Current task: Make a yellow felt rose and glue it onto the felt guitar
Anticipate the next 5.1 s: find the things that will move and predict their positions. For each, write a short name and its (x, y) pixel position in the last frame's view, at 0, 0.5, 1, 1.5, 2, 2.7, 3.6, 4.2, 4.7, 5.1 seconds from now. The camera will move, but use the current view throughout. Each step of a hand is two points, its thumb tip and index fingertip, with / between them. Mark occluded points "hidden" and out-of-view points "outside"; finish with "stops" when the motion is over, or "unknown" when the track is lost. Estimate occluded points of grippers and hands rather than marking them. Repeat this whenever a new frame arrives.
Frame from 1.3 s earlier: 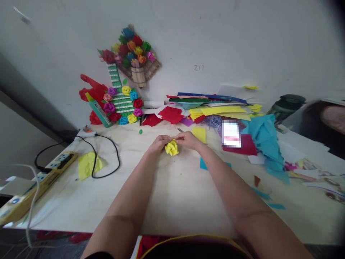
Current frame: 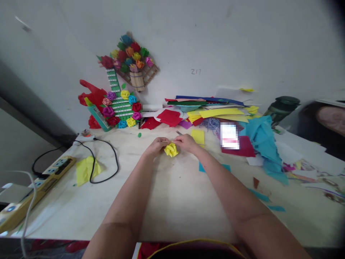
yellow felt rose: (171, 150) (172, 150) (172, 147) (172, 149) (172, 149) (172, 148) (172, 148) (172, 144) stops

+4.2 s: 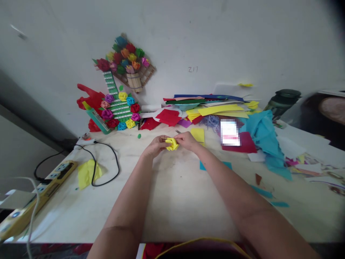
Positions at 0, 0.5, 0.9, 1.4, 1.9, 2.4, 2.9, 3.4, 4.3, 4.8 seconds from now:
yellow felt rose: (172, 144) (171, 144) (171, 142) (171, 142) (171, 142) (171, 141) (172, 139) (171, 139) (170, 139) (167, 137)
thin wooden stick: (179, 139) (179, 139) (179, 138) (179, 138) (180, 138) (180, 137) (180, 137) (179, 136) (180, 137) (187, 131)
left hand: (171, 145)/(171, 140) (171, 144)/(170, 139) (171, 143)/(170, 138) (166, 135)/(170, 138) (168, 135)/(171, 137) (168, 135)/(171, 137) (168, 140)/(170, 137) (170, 141)/(170, 136) (169, 140)/(168, 135) (167, 137)/(165, 133)
right hand: (176, 139)/(171, 139) (176, 139)/(171, 139) (176, 138)/(172, 138) (177, 138)/(172, 139) (175, 140)/(172, 140) (176, 139)/(171, 138) (177, 137)/(172, 138) (177, 137)/(173, 138) (176, 137)/(173, 135) (181, 131)/(188, 137)

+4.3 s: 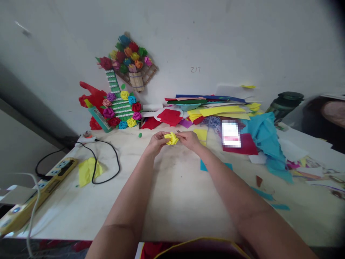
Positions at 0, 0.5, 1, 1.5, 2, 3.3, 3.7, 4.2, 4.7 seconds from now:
thin wooden stick: (181, 137) (188, 131) (187, 133) (197, 134) (196, 135) (185, 136) (183, 137) stops
right hand: (177, 137)/(174, 135) (182, 131)/(189, 138) (180, 134)/(182, 136) (187, 137)/(190, 138) (185, 136)/(186, 137) (184, 142)/(172, 138) (180, 141)/(171, 138) (180, 141)/(172, 136) (179, 140)/(172, 135)

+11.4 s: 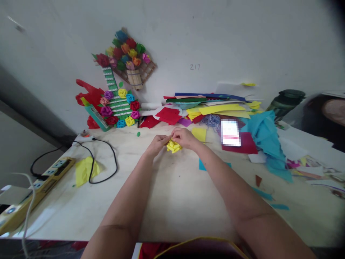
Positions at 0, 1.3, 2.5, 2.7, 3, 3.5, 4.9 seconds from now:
thin wooden stick: (178, 137) (181, 137) (181, 135) (181, 135) (182, 134) (183, 135) (191, 135)
left hand: (172, 137)/(172, 144) (172, 140)/(172, 143) (171, 138)/(171, 140) (172, 138)/(171, 139) (170, 139)/(172, 137) (171, 138)/(173, 138) (171, 136)/(170, 141)

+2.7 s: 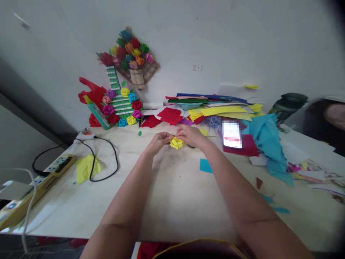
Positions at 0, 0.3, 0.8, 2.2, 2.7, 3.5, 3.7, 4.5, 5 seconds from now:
thin wooden stick: (183, 135) (183, 135) (185, 135) (193, 136) (192, 137) (191, 134) (192, 134) (197, 132) (195, 131)
left hand: (173, 138)/(173, 139) (172, 139)/(174, 137) (172, 138)/(175, 138) (173, 136)/(172, 141) (173, 137)/(171, 141) (172, 137)/(171, 139) (170, 136)/(171, 134) stops
right hand: (178, 137)/(176, 138) (179, 136)/(177, 137) (179, 136)/(178, 138) (176, 137)/(175, 139) (177, 138)/(176, 140) (178, 136)/(177, 140) (177, 136)/(175, 138) (180, 135)/(177, 131) (179, 132)/(179, 131)

